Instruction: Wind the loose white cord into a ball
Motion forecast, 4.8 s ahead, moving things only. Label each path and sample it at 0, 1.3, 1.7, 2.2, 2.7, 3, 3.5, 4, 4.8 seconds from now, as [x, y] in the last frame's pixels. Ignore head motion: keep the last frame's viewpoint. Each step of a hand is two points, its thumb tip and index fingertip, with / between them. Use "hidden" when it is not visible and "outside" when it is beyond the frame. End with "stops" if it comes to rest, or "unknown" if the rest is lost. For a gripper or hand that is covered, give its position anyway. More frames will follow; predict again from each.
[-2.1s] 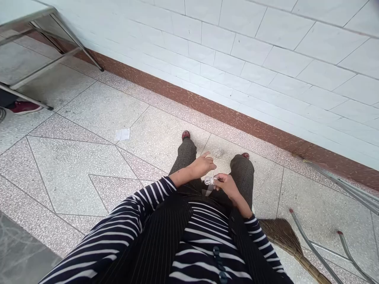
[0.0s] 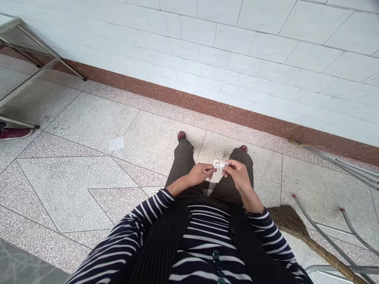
ball of white cord: [219, 165] [215, 163] [217, 168] [224, 161] [222, 170] [218, 166] [228, 154] [220, 169] [220, 172]
left hand: [216, 170]/[212, 178] [218, 169]/[216, 172] [218, 170]/[215, 177] [212, 180]/[207, 184] [212, 174]/[211, 178] [213, 173]/[210, 177] [216, 171]/[211, 177] [213, 164]/[210, 170] [216, 164]/[214, 168]
right hand: [222, 166]/[221, 167] [216, 166]/[221, 163] [215, 173]/[216, 165] [223, 163]/[224, 160] [222, 173]/[222, 170] [216, 170]/[221, 167] [226, 159]/[230, 156] [220, 173]/[220, 169] [221, 177]/[221, 172]

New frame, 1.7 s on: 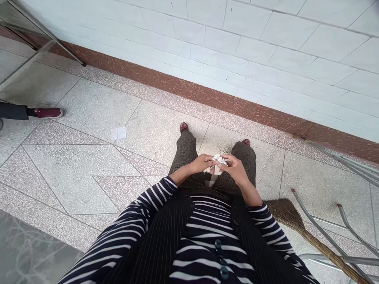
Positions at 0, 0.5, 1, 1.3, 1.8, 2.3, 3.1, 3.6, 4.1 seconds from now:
ball of white cord: [220, 160] [227, 154] [225, 162] [221, 159] [231, 147] [223, 162] [223, 165] [267, 150] [367, 203]
left hand: [221, 162]/[218, 169] [214, 172]/[209, 176] [215, 166]/[213, 170] [215, 165]/[212, 169] [218, 163]/[213, 169] [215, 157]/[212, 162] [218, 156]/[216, 161] [211, 148]/[211, 151] [205, 101]/[208, 103]
right hand: [218, 165]/[219, 157] [226, 155]/[227, 152] [225, 165]/[224, 163] [218, 162]/[223, 159] [230, 152]/[233, 149] [223, 166]/[223, 162] [224, 169]/[224, 164] [265, 157]/[265, 142] unknown

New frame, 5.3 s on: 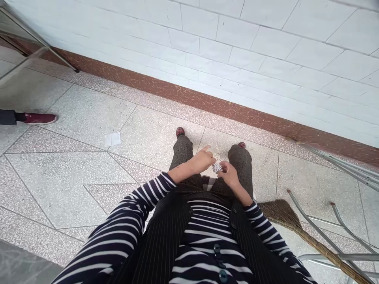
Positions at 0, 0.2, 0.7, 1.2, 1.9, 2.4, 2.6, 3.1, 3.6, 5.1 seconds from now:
ball of white cord: [217, 167] [214, 170] [219, 163] [219, 170] [215, 170] [230, 146] [235, 140] [221, 161] [231, 143] [228, 152]
left hand: [214, 163]/[211, 167] [213, 161]/[213, 164] [214, 169]/[211, 172] [216, 163]/[216, 165] [216, 161]/[215, 164] [218, 157]/[216, 163] [217, 161]/[215, 166] [219, 153]/[218, 156] [218, 158]/[216, 162] [206, 160]/[209, 161]
right hand: [217, 170]/[220, 165] [214, 177]/[217, 170] [217, 163]/[221, 162] [221, 173]/[220, 168] [219, 173]/[220, 167] [229, 148]/[234, 146] [233, 145]/[238, 142] [222, 165]/[224, 161] [230, 147]/[235, 142] [226, 158]/[228, 146]

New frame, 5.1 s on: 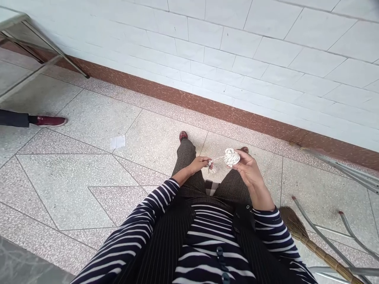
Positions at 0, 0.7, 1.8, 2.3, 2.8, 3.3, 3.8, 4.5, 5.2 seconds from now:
ball of white cord: [232, 157] [233, 160] [228, 165] [227, 166] [228, 161] [236, 155] [224, 164] [225, 173] [246, 169]
left hand: [210, 165]/[213, 166] [220, 166]/[224, 154] unknown
right hand: [230, 163]/[232, 151] [231, 165]/[234, 154] [225, 169]/[228, 158] [224, 169]/[227, 158] [226, 168]/[230, 155] [234, 160]/[238, 149] [226, 168]/[223, 161] [227, 181]/[225, 168] [245, 174]/[242, 159]

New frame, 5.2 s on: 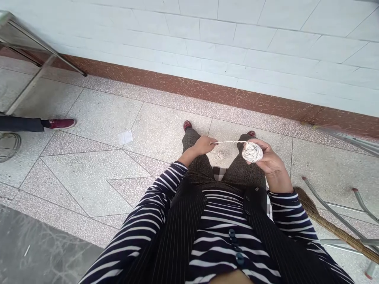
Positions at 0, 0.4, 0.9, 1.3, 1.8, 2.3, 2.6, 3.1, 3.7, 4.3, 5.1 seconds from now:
ball of white cord: [252, 152] [242, 147] [245, 144] [238, 147] [243, 144] [295, 124] [333, 113] [264, 131] [247, 133] [225, 152] [223, 154]
left hand: [213, 146]/[218, 146] [233, 147]/[234, 151] [224, 151]/[221, 159] [227, 149]/[230, 140] [230, 149]/[228, 155] [219, 141]/[217, 146] [215, 110]/[216, 115] [217, 121]/[219, 116] [230, 151]/[228, 158] [222, 141]/[221, 144] [221, 141]/[221, 145]
right hand: [251, 157]/[247, 143] [241, 154]/[240, 142] [245, 150]/[247, 139] [237, 152]/[238, 142] [241, 149]/[245, 142] [286, 135]/[298, 121] [317, 126]/[344, 105] [262, 137]/[268, 129] [245, 135]/[249, 130] [225, 155]/[225, 149] [223, 158]/[222, 150]

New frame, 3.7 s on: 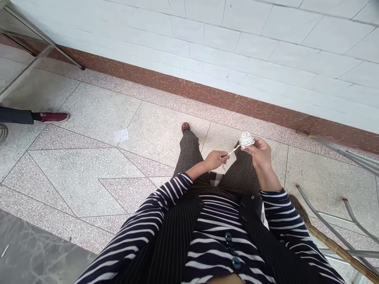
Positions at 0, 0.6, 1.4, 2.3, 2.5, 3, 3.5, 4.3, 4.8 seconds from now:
ball of white cord: [246, 140] [223, 158] [221, 160] [222, 160] [223, 160] [226, 158] [249, 139] [232, 157] [236, 157]
left hand: [228, 157]/[226, 164] [220, 146]/[219, 149] [219, 147]/[220, 150] [218, 152]/[216, 155] [220, 151]/[222, 152] [222, 151]/[223, 152] [221, 159]/[219, 163] [224, 150]/[227, 150] [229, 162]/[230, 155]
right hand: [245, 143]/[249, 138] [223, 161]/[224, 155] [221, 164]/[220, 156] [222, 164]/[221, 158] [224, 164]/[222, 157] [226, 163]/[227, 151] [246, 144]/[248, 138] [233, 161]/[229, 153] [236, 163]/[235, 152]

